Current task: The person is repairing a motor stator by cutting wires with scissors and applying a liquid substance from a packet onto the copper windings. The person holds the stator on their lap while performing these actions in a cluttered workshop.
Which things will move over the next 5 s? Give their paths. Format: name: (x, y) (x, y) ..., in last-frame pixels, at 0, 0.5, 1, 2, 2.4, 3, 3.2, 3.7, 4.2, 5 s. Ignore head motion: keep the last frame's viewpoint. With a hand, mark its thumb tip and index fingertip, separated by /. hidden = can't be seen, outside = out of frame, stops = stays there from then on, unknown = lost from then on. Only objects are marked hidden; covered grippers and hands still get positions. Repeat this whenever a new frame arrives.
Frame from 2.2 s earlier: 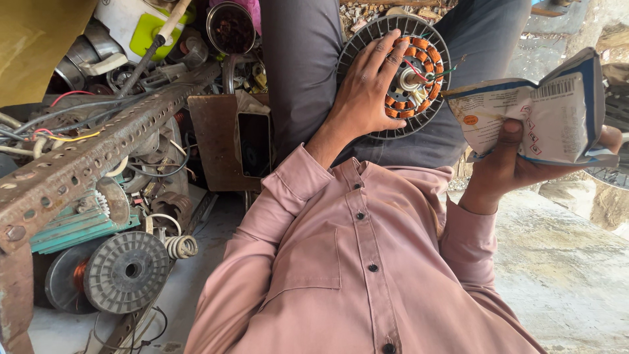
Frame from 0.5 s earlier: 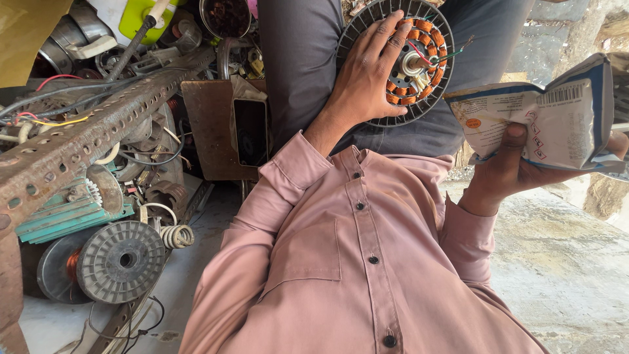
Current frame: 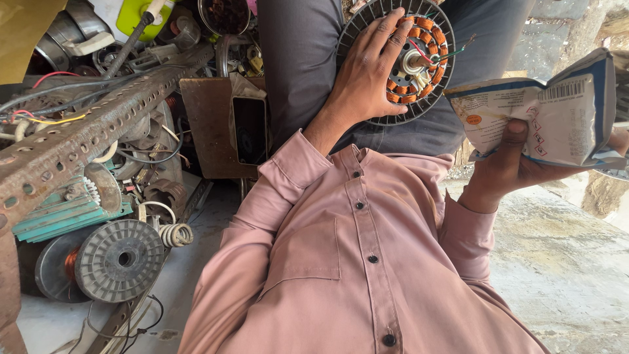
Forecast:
white and blue packet: (543, 116) (544, 107) (546, 101) (526, 79) (513, 74) (505, 83) (494, 79) (497, 70) (499, 66) (483, 60)
motor stator with copper windings: (410, 61) (411, 61) (410, 61) (409, 62) (408, 61) (410, 63) (412, 59) (406, 61) (405, 57) (381, 59)
left hand: (405, 110)/(408, 18) (405, 109)/(409, 17) (405, 110)/(410, 17) (406, 109)/(411, 17) (404, 105)/(410, 13) (384, 97)/(431, 9) (375, 95)/(442, 14) (385, 113)/(400, 13) (384, 85)/(397, 7) (463, 53)/(481, 27)
right hand: (516, 129)/(604, 151) (517, 119)/(607, 143) (520, 115)/(607, 137) (502, 93)/(587, 99) (494, 84)/(571, 87) (490, 90)/(558, 91) (487, 85)/(544, 85) (491, 78)/(552, 78) (491, 71)/(550, 69) (446, 79)/(490, 50)

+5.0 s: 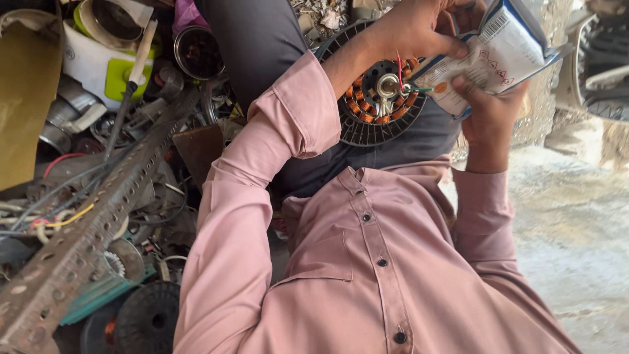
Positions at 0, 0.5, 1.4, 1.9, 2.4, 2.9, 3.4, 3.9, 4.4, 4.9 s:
white and blue packet: (488, 57) (482, 62) (486, 51) (479, 53) (477, 46) (478, 35) (499, 28) (492, 36) (483, 37) (476, 37)
left hand: (467, 55)/(479, 26) (455, 46)/(461, 36) (452, 34)/(457, 25) unknown
right hand: (455, 82)/(494, 44) (457, 74)/(507, 53) (460, 54)/(513, 29) (457, 55)/(497, 40) (461, 52)/(491, 40) (461, 40)/(493, 28) (466, 45)/outside (440, 61)/(461, 34) (445, 49)/(463, 29) (442, 51)/(457, 32)

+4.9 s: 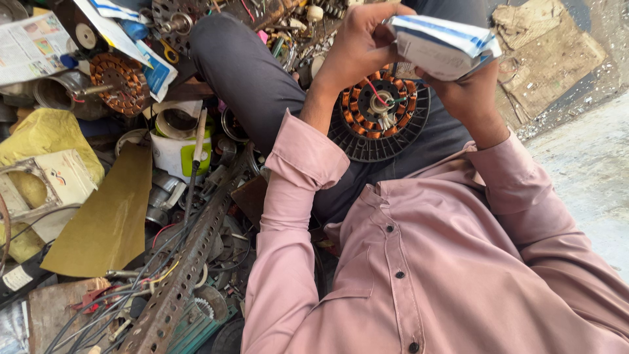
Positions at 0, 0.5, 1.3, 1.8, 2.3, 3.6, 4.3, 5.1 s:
white and blue packet: (442, 49) (441, 46) (420, 45) (418, 44) (420, 46) (440, 29) (461, 37) (462, 35)
left hand: (410, 51)/(415, 22) (410, 50)/(417, 21) (395, 44)/(399, 23) (396, 50)/(393, 28) (394, 63)/(390, 19) (400, 114)/(402, 91) (387, 120)/(383, 94) unknown
right hand: (416, 70)/(424, 50) (420, 67)/(424, 51) (410, 66)/(412, 48) (414, 72)/(413, 44) (414, 67)/(416, 38) (417, 60)/(421, 45) (442, 63)/(446, 40) (442, 63)/(451, 36)

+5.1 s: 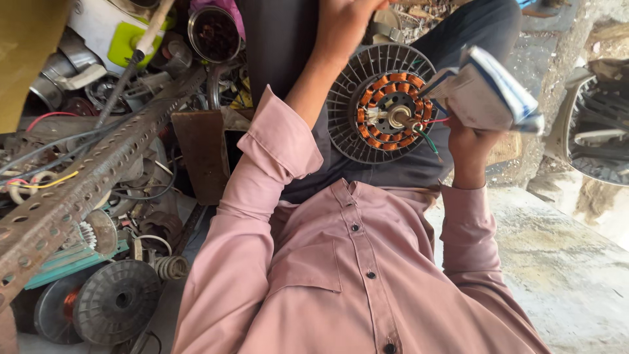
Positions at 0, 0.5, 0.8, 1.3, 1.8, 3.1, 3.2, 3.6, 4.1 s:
white and blue packet: (484, 91) (466, 81) (473, 80) (478, 75) (468, 79) (466, 72) (468, 69) (473, 66) (474, 65)
right hand: (454, 104)/(474, 87) (445, 94)/(458, 80) (445, 93)/(467, 73) (447, 92)/(471, 75) (436, 93)/(461, 75) (446, 90)/(484, 62) (446, 89)/(483, 63) (441, 88)/(472, 64) (447, 82)/(484, 59)

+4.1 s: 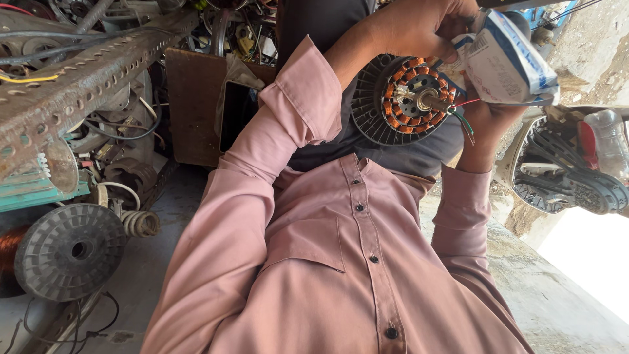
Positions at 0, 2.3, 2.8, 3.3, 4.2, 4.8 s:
white and blue packet: (503, 61) (483, 59) (486, 62) (486, 63) (486, 71) (506, 66)
right hand: (466, 77)/(507, 61) (468, 76)/(478, 64) (472, 75)/(484, 66) (476, 78)/(516, 61) (480, 82)/(520, 69) (468, 91)/(502, 66)

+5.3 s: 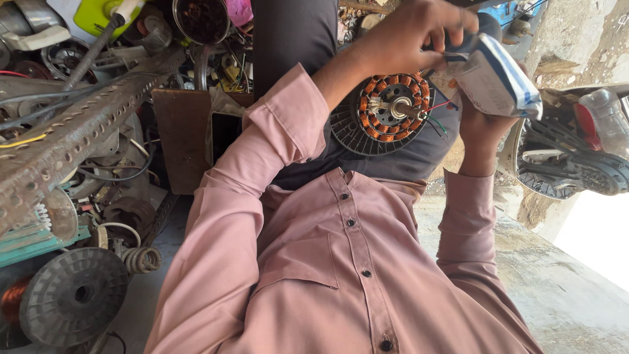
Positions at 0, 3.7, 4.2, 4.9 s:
white and blue packet: (491, 79) (467, 124) (473, 126) (463, 147)
right hand: (459, 86)/(501, 66) (462, 118)/(484, 106) (460, 118)/(491, 109) (446, 133)/(473, 125)

